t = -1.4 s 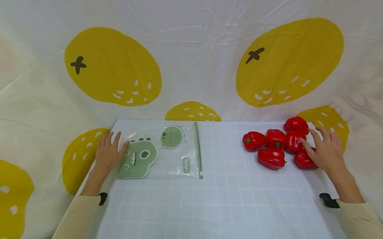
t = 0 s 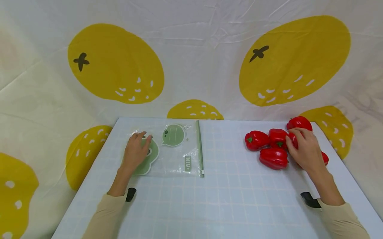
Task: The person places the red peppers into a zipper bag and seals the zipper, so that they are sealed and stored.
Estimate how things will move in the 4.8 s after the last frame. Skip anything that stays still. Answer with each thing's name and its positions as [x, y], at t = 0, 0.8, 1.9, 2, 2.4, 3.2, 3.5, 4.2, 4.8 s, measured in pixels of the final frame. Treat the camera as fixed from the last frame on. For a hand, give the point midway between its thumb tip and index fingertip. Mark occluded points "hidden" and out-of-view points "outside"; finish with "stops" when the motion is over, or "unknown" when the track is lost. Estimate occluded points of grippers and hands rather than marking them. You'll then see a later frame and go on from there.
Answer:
left hand: [146, 135] [167, 133] [192, 136] [194, 137] [200, 141] [199, 148] stops
right hand: [290, 137] [270, 134] [241, 135] [238, 136] [227, 138] [215, 142] [213, 142] [206, 142] [207, 144]

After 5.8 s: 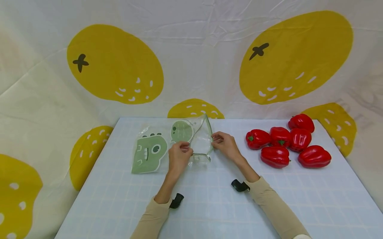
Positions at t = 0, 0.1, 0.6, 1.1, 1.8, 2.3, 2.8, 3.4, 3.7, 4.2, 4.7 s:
red bell pepper: [258, 139] [258, 139] [258, 139] [258, 139] [258, 139] [258, 139] [257, 139] [257, 139] [256, 139] [250, 138] [239, 135]
left hand: [189, 148] [189, 147] [191, 143] [194, 147] [196, 149] stops
right hand: [212, 141] [212, 141] [210, 144] [208, 147] [219, 142] [237, 139] [251, 140] [255, 140] [255, 139] [251, 137] [242, 133]

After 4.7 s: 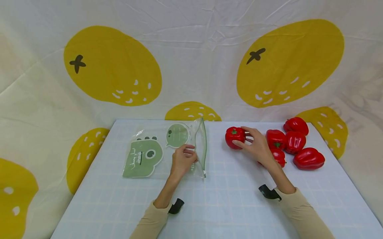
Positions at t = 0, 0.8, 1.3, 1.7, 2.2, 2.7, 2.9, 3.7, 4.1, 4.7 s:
red bell pepper: [236, 137] [216, 135] [208, 137] [205, 140] [199, 141] [196, 140] [194, 140] [188, 139] stops
right hand: [239, 135] [221, 131] [213, 133] [208, 135] [203, 137] [202, 138] [201, 137] [195, 139] [196, 139] [204, 141]

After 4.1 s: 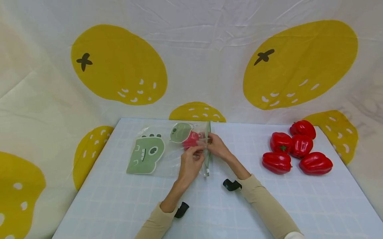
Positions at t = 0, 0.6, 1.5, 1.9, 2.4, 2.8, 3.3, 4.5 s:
right hand: [200, 140] [208, 142] [228, 144] [240, 146] [254, 152] [264, 159] [270, 164] [274, 161]

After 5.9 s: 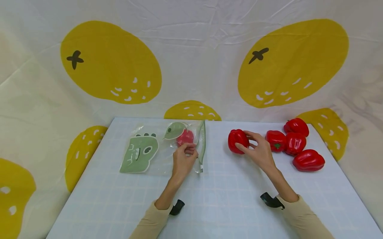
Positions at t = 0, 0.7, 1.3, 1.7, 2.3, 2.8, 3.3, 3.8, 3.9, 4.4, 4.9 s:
red bell pepper: [185, 138] [185, 138] [185, 138] [185, 138] [185, 138] [180, 141] [175, 143] [172, 144] [170, 144] [167, 146] [163, 148]
red bell pepper: [238, 141] [225, 136] [212, 135] [207, 136] [201, 135] [197, 135] [192, 138] [189, 139] [188, 139] [184, 141] [180, 143]
right hand: [242, 138] [228, 133] [216, 131] [209, 132] [204, 132] [201, 133] [200, 136] [198, 137] [197, 137] [194, 138] [191, 140]

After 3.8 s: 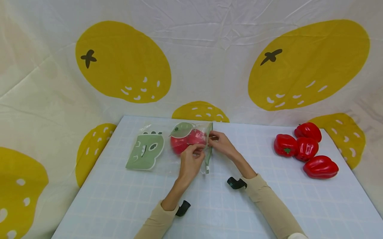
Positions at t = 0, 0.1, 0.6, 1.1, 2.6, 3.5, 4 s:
red bell pepper: [179, 144] [178, 144] [174, 146] [171, 148] [168, 151] stops
red bell pepper: [196, 139] [195, 140] [191, 142] [187, 143] stops
right hand: [205, 138] [204, 138] [202, 139] [198, 141] [208, 141] [233, 137] [250, 134]

